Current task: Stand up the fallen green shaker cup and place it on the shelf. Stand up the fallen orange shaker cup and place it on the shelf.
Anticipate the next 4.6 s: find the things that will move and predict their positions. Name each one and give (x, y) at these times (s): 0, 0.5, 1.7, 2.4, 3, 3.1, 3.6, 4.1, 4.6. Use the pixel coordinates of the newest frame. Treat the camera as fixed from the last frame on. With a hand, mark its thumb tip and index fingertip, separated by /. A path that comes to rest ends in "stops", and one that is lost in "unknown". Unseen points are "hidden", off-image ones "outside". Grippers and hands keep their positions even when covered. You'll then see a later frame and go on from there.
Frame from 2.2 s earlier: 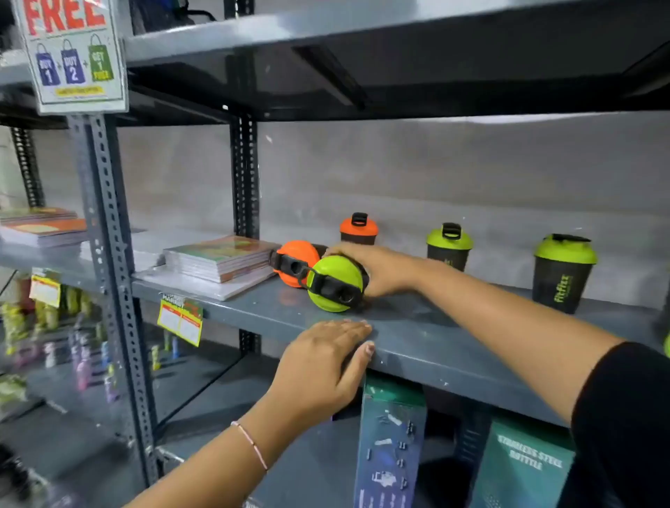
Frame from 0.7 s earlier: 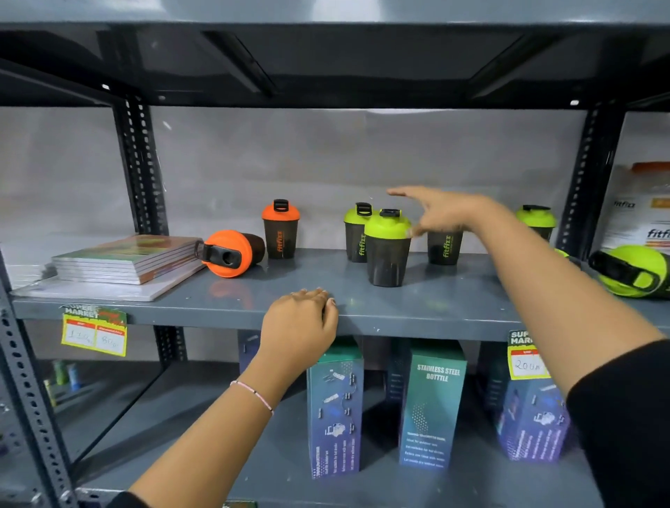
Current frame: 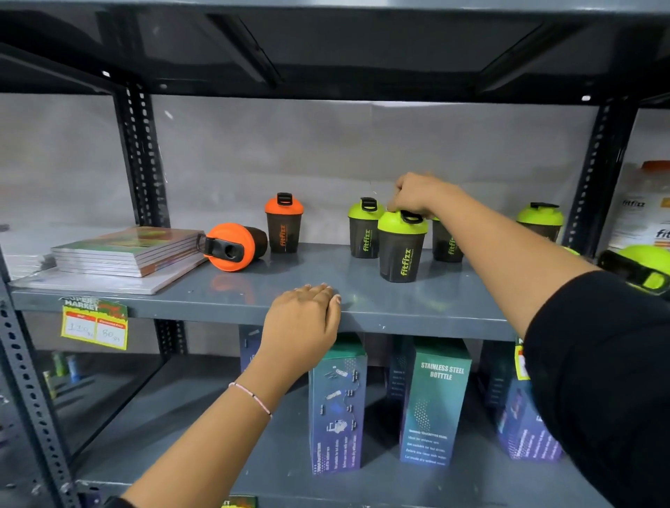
orange-lidded black shaker cup: (236, 246) (236, 246) (302, 238) (300, 242) stops
green-lidded black shaker cup: (541, 260) (541, 260) (541, 260) (541, 260) (541, 260) (541, 260) (564, 265) (557, 221) (519, 250)
left hand: (334, 300)/(331, 296) (307, 305)/(309, 298) (311, 301)/(314, 293) (307, 303)/(310, 299) (308, 302)/(311, 292) (308, 301)/(311, 292) (458, 297)/(449, 312) (464, 295)/(458, 302) (466, 295)/(458, 299)
right hand: (390, 211)/(402, 205) (312, 193)/(310, 169) (292, 228)/(301, 200) (285, 210)/(295, 204) (269, 188)/(300, 201) (280, 161)/(308, 190) (503, 268)/(588, 246) (538, 209)/(540, 175) (551, 236)/(500, 214)

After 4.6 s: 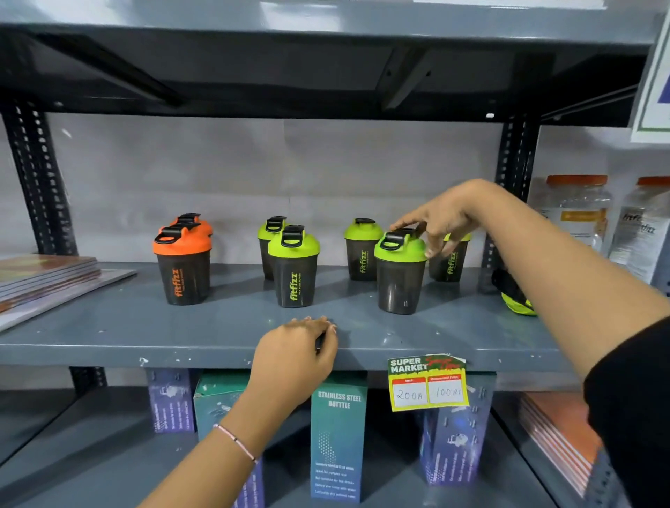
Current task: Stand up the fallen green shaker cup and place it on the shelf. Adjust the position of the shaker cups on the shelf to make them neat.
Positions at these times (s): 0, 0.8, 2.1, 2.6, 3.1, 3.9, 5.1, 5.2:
green-lidded black shaker cup: (400, 272) (399, 273) (400, 270) (400, 270) (400, 270) (400, 267) (375, 263) (375, 262)
green-lidded black shaker cup: (516, 294) (516, 294) (558, 272) (510, 265) (507, 268) (501, 268) (477, 270) (478, 270)
left hand: (333, 324)/(333, 327) (333, 327)/(331, 332) (413, 334)/(407, 346) (464, 331)/(451, 347) (470, 337)/(453, 312) (440, 291)/(383, 266) (398, 286)/(364, 273) (399, 285)/(363, 273)
right hand: (432, 257)/(391, 234) (372, 237)/(400, 227) (543, 282)/(548, 255) (524, 240)/(494, 234) (490, 236)/(509, 228) (474, 298)/(500, 272) (459, 299)/(486, 288) (460, 299)/(484, 290)

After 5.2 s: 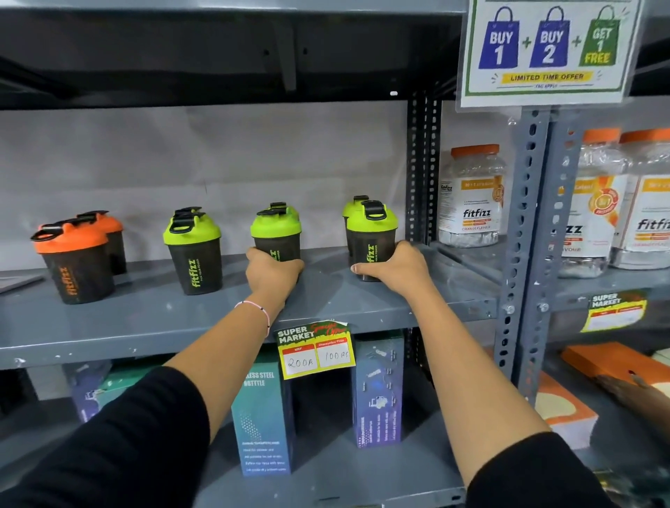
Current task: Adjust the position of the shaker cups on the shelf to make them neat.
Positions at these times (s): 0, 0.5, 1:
green-lidded black shaker cup: (194, 252) (194, 252) (175, 254)
orange-lidded black shaker cup: (75, 262) (75, 262) (61, 258)
left hand: (299, 262)/(265, 254) (136, 273)/(71, 266) (89, 275)/(41, 259)
right hand: (353, 268)/(380, 258) (216, 287)/(244, 260) (149, 283)/(191, 258)

